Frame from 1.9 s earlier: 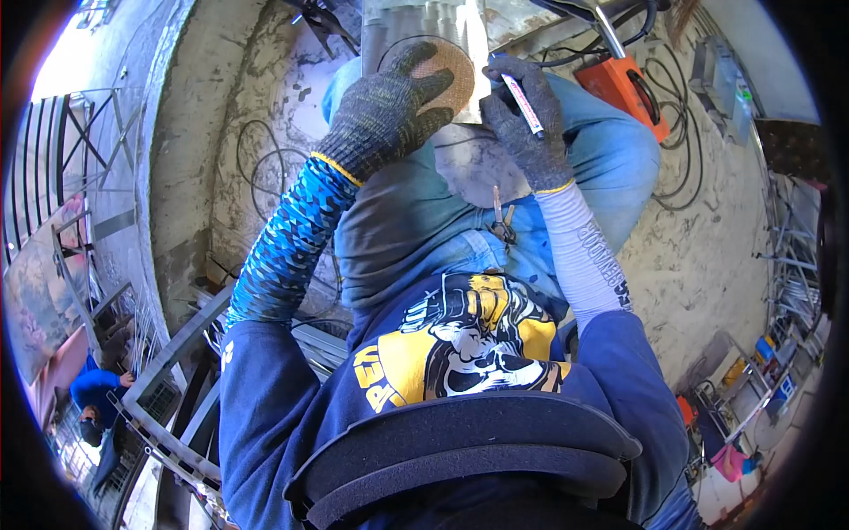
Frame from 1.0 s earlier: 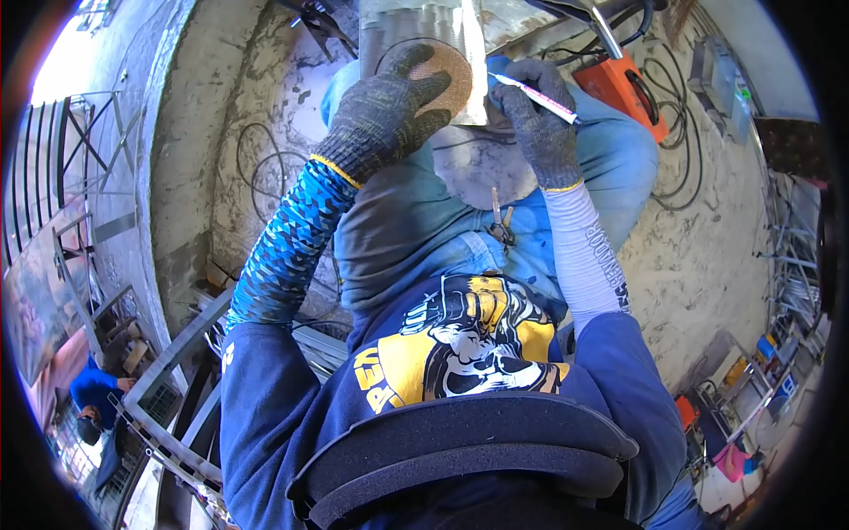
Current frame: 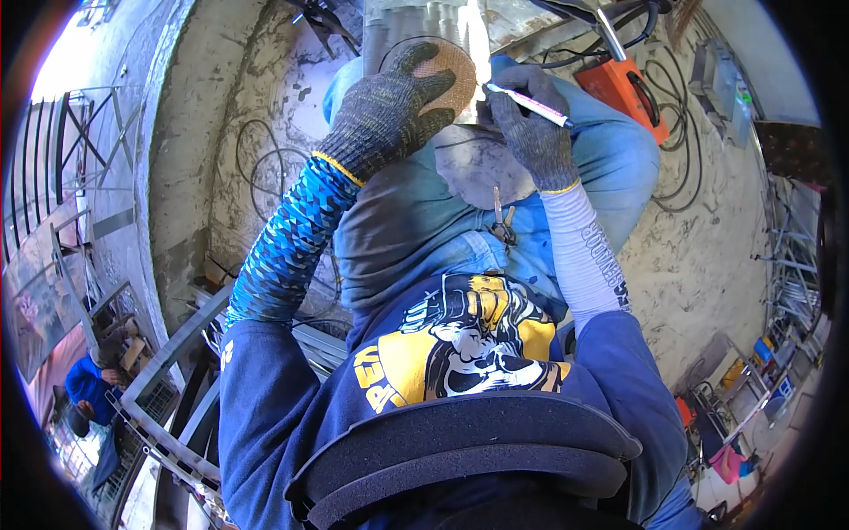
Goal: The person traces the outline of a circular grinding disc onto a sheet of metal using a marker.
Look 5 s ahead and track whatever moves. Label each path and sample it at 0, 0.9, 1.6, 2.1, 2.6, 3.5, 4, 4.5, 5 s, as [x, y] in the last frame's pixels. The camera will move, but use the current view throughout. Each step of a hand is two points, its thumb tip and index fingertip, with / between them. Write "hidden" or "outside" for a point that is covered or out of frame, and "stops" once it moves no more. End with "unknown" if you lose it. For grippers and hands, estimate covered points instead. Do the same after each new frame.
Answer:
white marker pen: [529, 105] [534, 103] [511, 101] [512, 101] [542, 90] [521, 81] [523, 115] [519, 98] [513, 95]
right hand: [493, 89]/[501, 83] [499, 85]/[508, 62] [477, 97]/[491, 62] [476, 98]/[491, 62] [504, 75]/[505, 56] [483, 69]/[493, 61] [486, 102]/[499, 95] [487, 99]/[495, 60] [474, 94]/[490, 56]

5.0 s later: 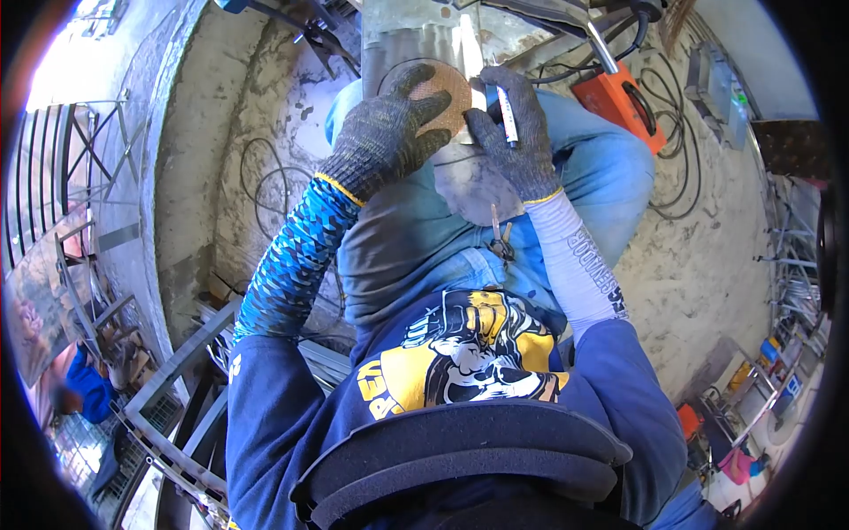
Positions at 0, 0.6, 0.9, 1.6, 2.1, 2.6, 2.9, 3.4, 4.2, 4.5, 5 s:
white marker pen: [507, 115] [506, 115] [505, 115] [505, 116] [506, 116] [506, 117] [505, 118] [503, 121] [538, 104] [522, 75] [512, 73]
right hand: [469, 115]/[484, 77] [471, 115]/[487, 78] [471, 114]/[486, 78] [471, 115]/[486, 79] [469, 116]/[485, 78] [471, 114]/[487, 80] [474, 115]/[489, 79] [475, 114]/[491, 78] [499, 99]/[505, 68] [487, 74]/[490, 70] [476, 74]/[486, 70]

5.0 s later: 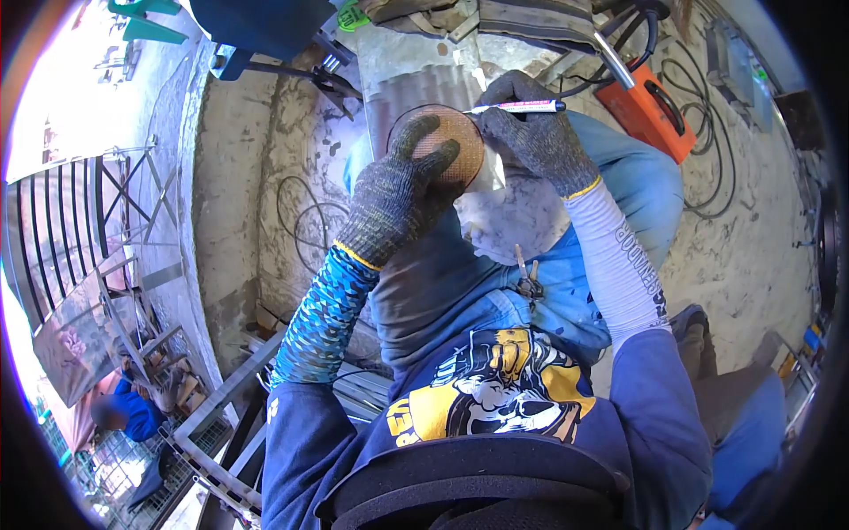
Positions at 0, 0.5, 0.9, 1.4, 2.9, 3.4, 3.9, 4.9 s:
white marker pen: [519, 107] [535, 129] [545, 128] [513, 144] [511, 141] [511, 140] [527, 102] [538, 129]
right hand: [480, 115]/[492, 108] [499, 136]/[508, 130] [511, 125]/[511, 115] [489, 144]/[489, 105] [488, 147]/[485, 101] [488, 147]/[484, 102] [497, 102]/[482, 102] [506, 133]/[496, 127]

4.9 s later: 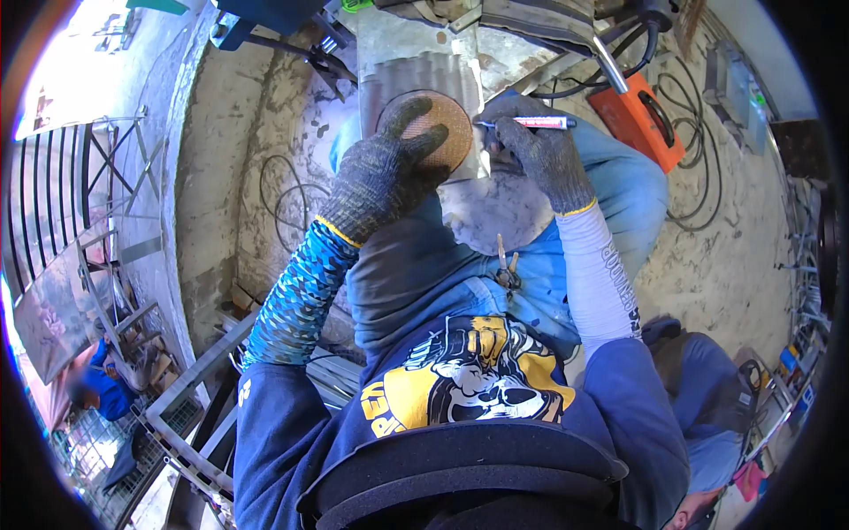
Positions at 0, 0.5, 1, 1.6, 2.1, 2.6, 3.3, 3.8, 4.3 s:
white marker pen: [528, 122] [501, 129] [503, 124] [502, 122] [502, 120] [502, 121] [536, 107] [498, 85] [495, 90]
right hand: [496, 123]/[487, 117] [478, 130]/[470, 90] [479, 136]/[470, 82] [477, 135]/[472, 81] [477, 135]/[472, 80] [475, 136]/[473, 80] [499, 101]/[488, 77] [462, 95]/[471, 86] [459, 99]/[471, 89]

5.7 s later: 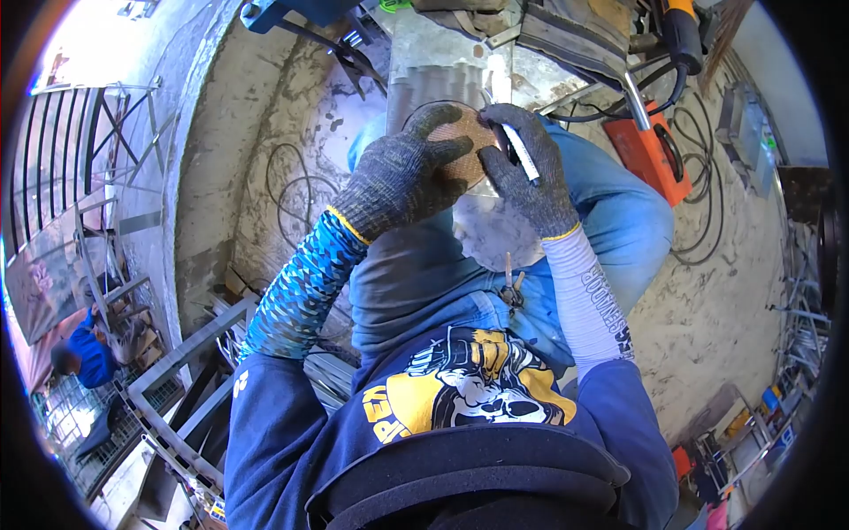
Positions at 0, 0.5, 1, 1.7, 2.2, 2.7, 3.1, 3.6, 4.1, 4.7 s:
white marker pen: [520, 152] [520, 150] [518, 149] [518, 150] [518, 149] [526, 145] [527, 95] [516, 105] [512, 104] [530, 116]
right hand: [486, 151]/[489, 115] [483, 151]/[490, 112] [480, 151]/[490, 110] [482, 154]/[492, 109] [481, 152]/[491, 108] [485, 146]/[493, 110] [490, 96]/[500, 88] [480, 113]/[489, 97] [479, 113]/[487, 98] [495, 124]/[506, 109]

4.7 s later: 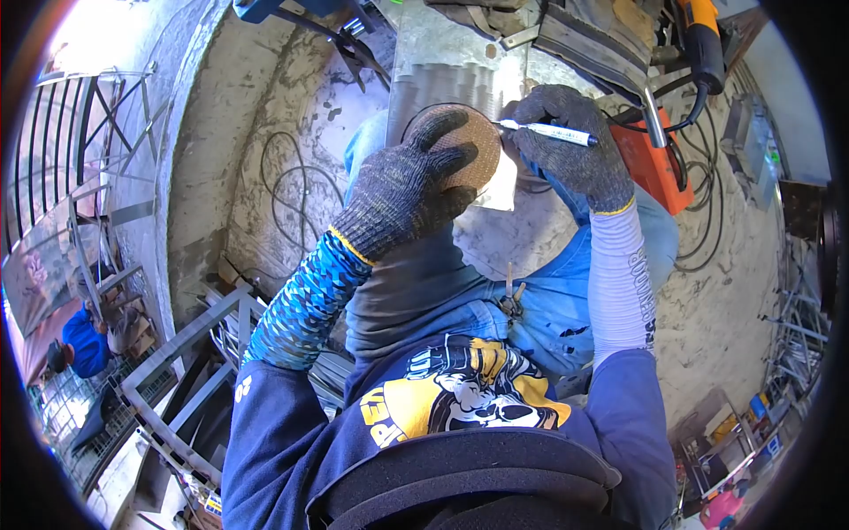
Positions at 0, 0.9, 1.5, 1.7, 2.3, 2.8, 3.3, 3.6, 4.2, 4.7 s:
white marker pen: [548, 131] [532, 135] [527, 143] [526, 143] [524, 145] [523, 146] [525, 146] [549, 129] [509, 88] [517, 91]
right hand: [511, 137]/[522, 121] [500, 123]/[496, 102] [497, 135]/[490, 106] [496, 136]/[489, 107] [494, 138]/[487, 108] [492, 141]/[486, 108] [492, 140]/[487, 109] [501, 128]/[503, 102] [475, 105]/[475, 92] [479, 113]/[485, 97]

